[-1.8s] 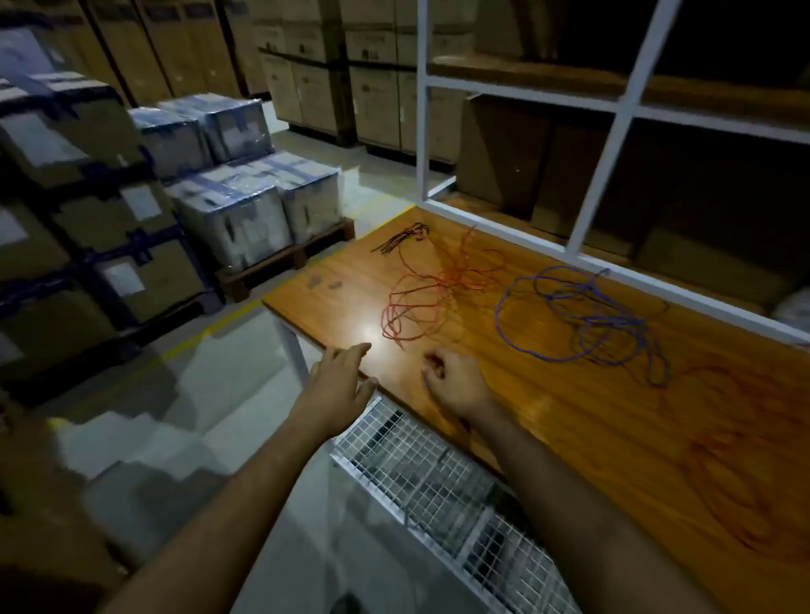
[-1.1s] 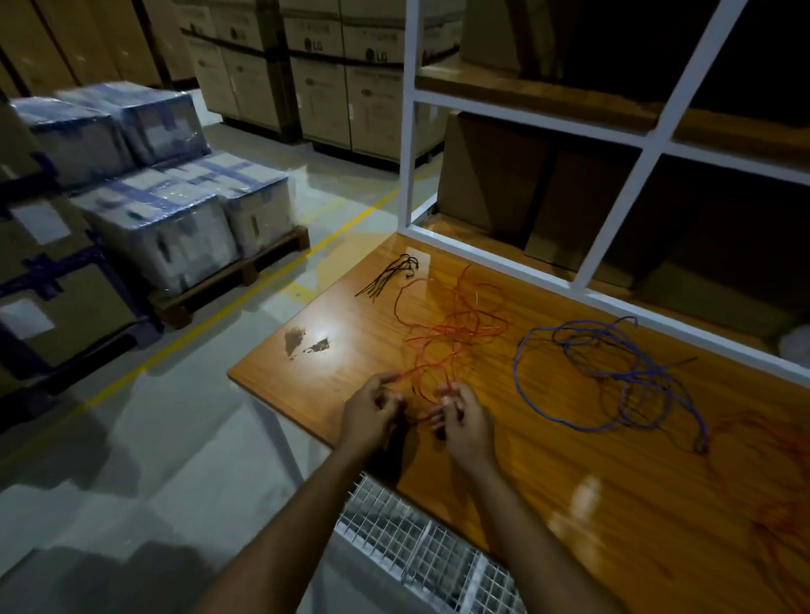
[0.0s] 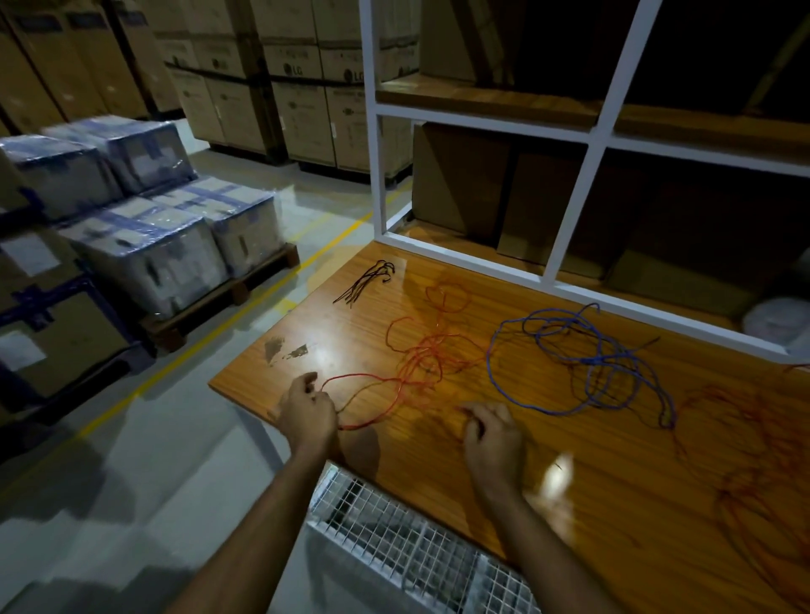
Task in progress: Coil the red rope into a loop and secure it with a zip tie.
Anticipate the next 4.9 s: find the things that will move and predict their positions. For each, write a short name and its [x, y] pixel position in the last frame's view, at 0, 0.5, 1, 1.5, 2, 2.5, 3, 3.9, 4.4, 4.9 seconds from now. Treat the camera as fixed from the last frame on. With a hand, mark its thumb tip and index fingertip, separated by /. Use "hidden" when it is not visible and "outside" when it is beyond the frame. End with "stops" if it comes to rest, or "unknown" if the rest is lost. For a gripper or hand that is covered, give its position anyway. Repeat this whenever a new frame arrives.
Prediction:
red rope: [418, 361] [417, 367] [399, 353] [433, 324] [448, 341] [429, 379] [413, 399] [375, 411] [338, 414] [354, 460]
left hand: [316, 392]/[317, 375] [373, 324]/[389, 317] [366, 287]/[370, 265] [338, 287]/[356, 271] [439, 399]/[399, 326] [381, 338]/[403, 322] [348, 303]/[365, 305] [305, 411]/[323, 410] [322, 326]/[316, 283] [340, 397]/[335, 389]
right hand: [474, 426]/[460, 408] [465, 429]/[452, 409] [421, 382]/[445, 333] [503, 268]/[491, 258] [475, 272]/[484, 270] [495, 387]/[501, 374] [510, 447]/[452, 442] [437, 294]/[437, 292] [398, 284]/[383, 290] [453, 318]/[444, 313]

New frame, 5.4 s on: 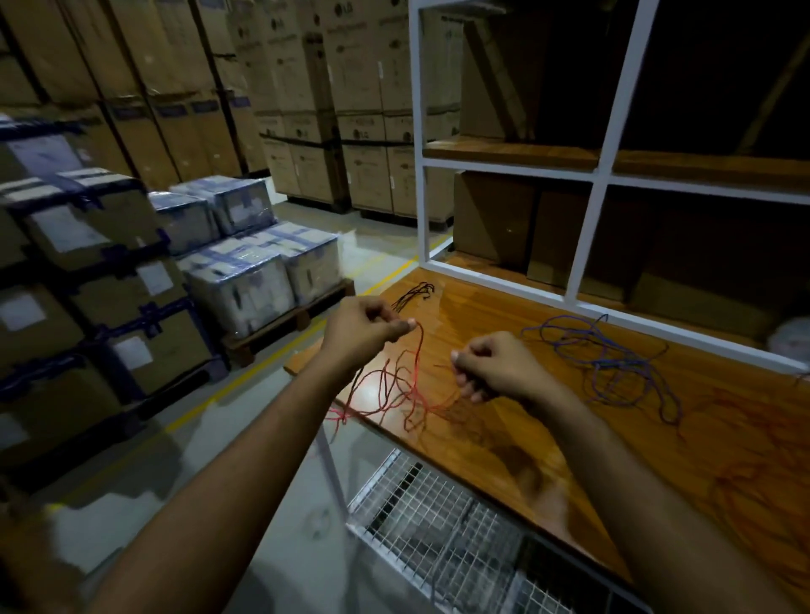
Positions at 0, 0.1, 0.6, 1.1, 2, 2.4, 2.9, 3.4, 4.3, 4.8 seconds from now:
red rope: [395, 386] [407, 396] [451, 471] [455, 411] [386, 334] [396, 365] [402, 306] [384, 275] [424, 326] [398, 317]
left hand: [414, 322]/[397, 331] [427, 324]/[409, 335] [435, 412]/[422, 388] [359, 335]/[381, 348] [319, 231]/[329, 241] [337, 249]/[356, 260] [335, 234]/[329, 255] [339, 227]/[350, 248] [348, 227]/[349, 254] [300, 206]/[305, 225]
right hand: [453, 354]/[455, 372] [442, 339]/[442, 370] [460, 361]/[448, 375] [463, 324]/[451, 324] [397, 413]/[388, 414] [366, 313]/[338, 316] [414, 290]/[418, 312] [376, 344]/[379, 369] [445, 360]/[433, 360] [442, 375]/[433, 371]

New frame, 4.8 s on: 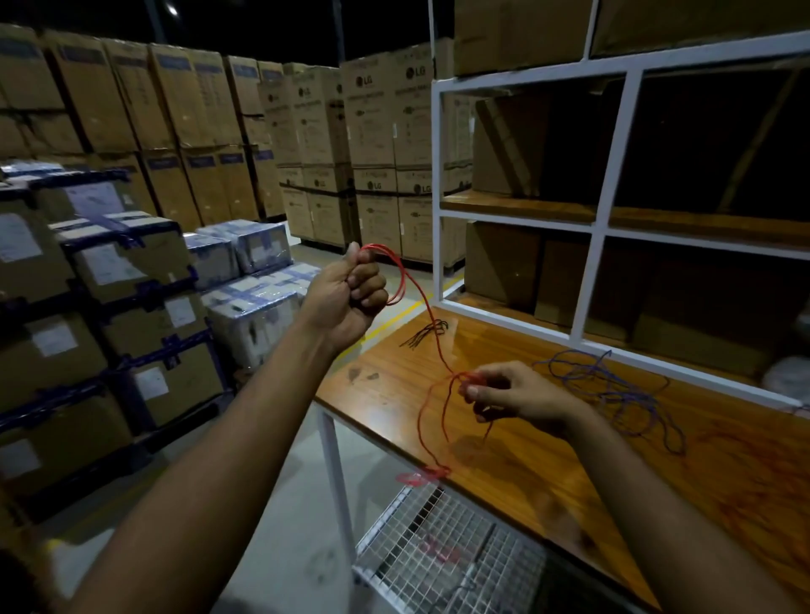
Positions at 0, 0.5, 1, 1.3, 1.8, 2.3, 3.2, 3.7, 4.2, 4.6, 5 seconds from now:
red rope: [433, 339] [446, 353] [428, 337] [422, 326] [400, 311] [408, 311] [419, 344] [416, 355] [425, 347] [419, 343] [394, 310]
left hand: [358, 248]/[364, 262] [369, 276]/[378, 291] [368, 274]/[374, 289] [382, 277]/[389, 291] [357, 263]/[361, 280] [365, 281]/[371, 296] [396, 312]/[399, 328] [405, 325]/[406, 339] [406, 317]/[407, 334] [394, 313]/[388, 330] [360, 278]/[358, 293]
right hand: [468, 391]/[460, 389] [469, 362]/[460, 358] [468, 387]/[475, 373] [437, 386]/[424, 389] [437, 408]/[428, 418] [454, 375]/[446, 375] [434, 315]/[425, 318] [428, 323]/[425, 322] [423, 304]/[437, 335] [440, 349]/[428, 353] [457, 397]/[441, 402]

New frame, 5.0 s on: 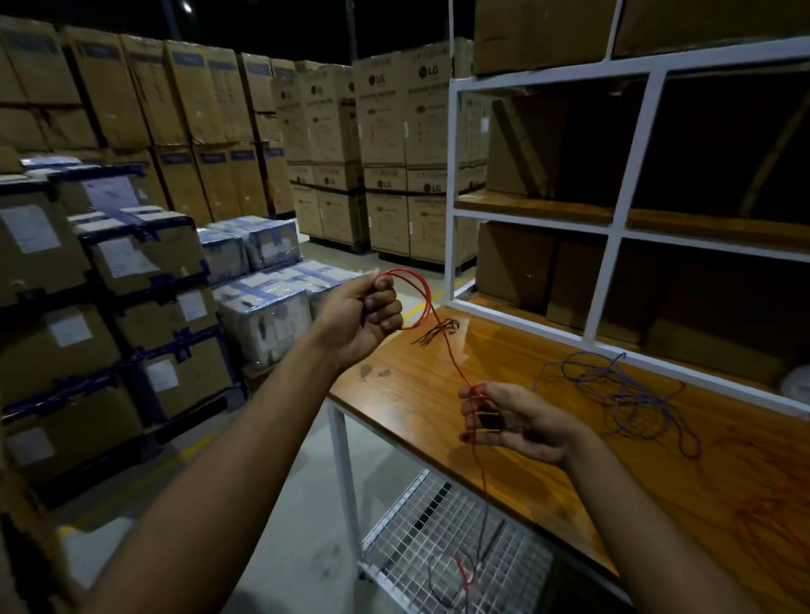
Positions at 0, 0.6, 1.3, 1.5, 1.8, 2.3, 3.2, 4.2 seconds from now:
red rope: [415, 306] [402, 312] [419, 314] [420, 318] [420, 320] [415, 327] [411, 327] [431, 357]
left hand: [381, 274]/[381, 289] [362, 294]/[368, 308] [385, 278]/[388, 292] [393, 294]/[396, 307] [387, 298]/[390, 313] [393, 298]/[400, 313] [382, 297]/[382, 313] [416, 332]/[412, 346]
right hand: [476, 394]/[459, 399] [502, 336]/[491, 338] [451, 425]/[444, 432] [424, 378]/[407, 373] [504, 301]/[492, 301] [415, 397]/[404, 408] [486, 361]/[480, 372] [472, 280]/[443, 299]

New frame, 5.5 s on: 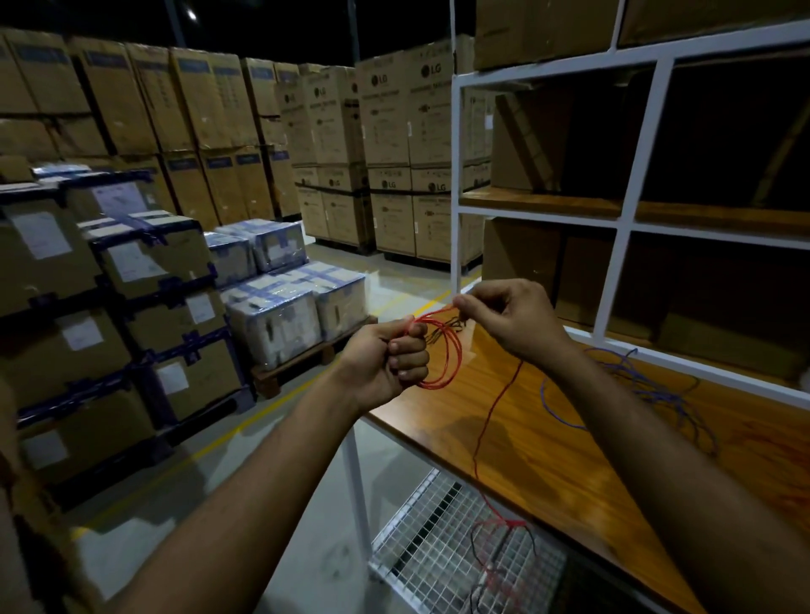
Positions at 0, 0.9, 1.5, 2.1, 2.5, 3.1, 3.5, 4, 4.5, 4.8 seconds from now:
red rope: [438, 354] [403, 308] [441, 341] [430, 348] [425, 327] [443, 352] [449, 365] [417, 352] [401, 346] [383, 338]
left hand: [417, 322]/[414, 333] [379, 275]/[383, 293] [419, 299]/[423, 318] [406, 312]/[406, 331] [395, 292]/[400, 309] [424, 310]/[434, 327] [434, 323]/[444, 337] [400, 316]/[393, 334] [385, 298]/[376, 319] [364, 295]/[351, 316]
right hand: [456, 294]/[457, 311] [419, 365]/[395, 354] [440, 286]/[449, 306] [474, 319]/[465, 339] [479, 410]/[473, 421] [446, 326]/[459, 324] [453, 334]/[460, 323] [471, 354]/[463, 336] [436, 365]/[437, 341] [468, 340]/[461, 336]

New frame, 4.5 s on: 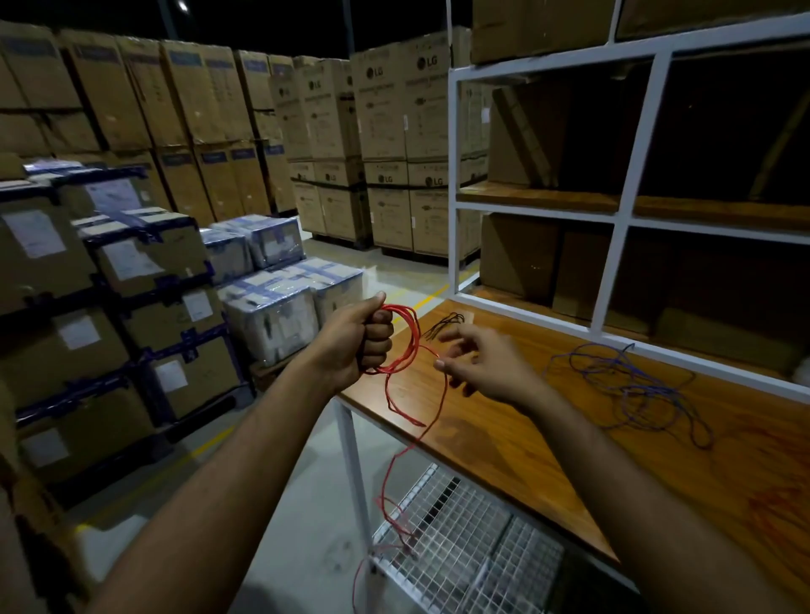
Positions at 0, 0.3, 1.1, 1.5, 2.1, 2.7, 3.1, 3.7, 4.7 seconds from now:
red rope: [400, 344] [382, 337] [381, 342] [382, 337] [385, 336] [379, 332] [394, 341] [373, 333] [426, 360]
left hand: [383, 297]/[375, 319] [363, 294]/[350, 315] [355, 305]/[354, 328] [354, 299]/[356, 322] [359, 301]/[362, 323] [347, 299]/[352, 320] [367, 302]/[368, 325] [345, 293]/[347, 318] [400, 316]/[406, 346]
right hand: [435, 363]/[436, 339] [467, 338]/[460, 333] [495, 329]/[479, 330] [436, 382]/[426, 378] [440, 360]/[429, 367] [488, 397]/[487, 399] [418, 387]/[426, 342] [462, 420]/[451, 415] [437, 345]/[435, 339]

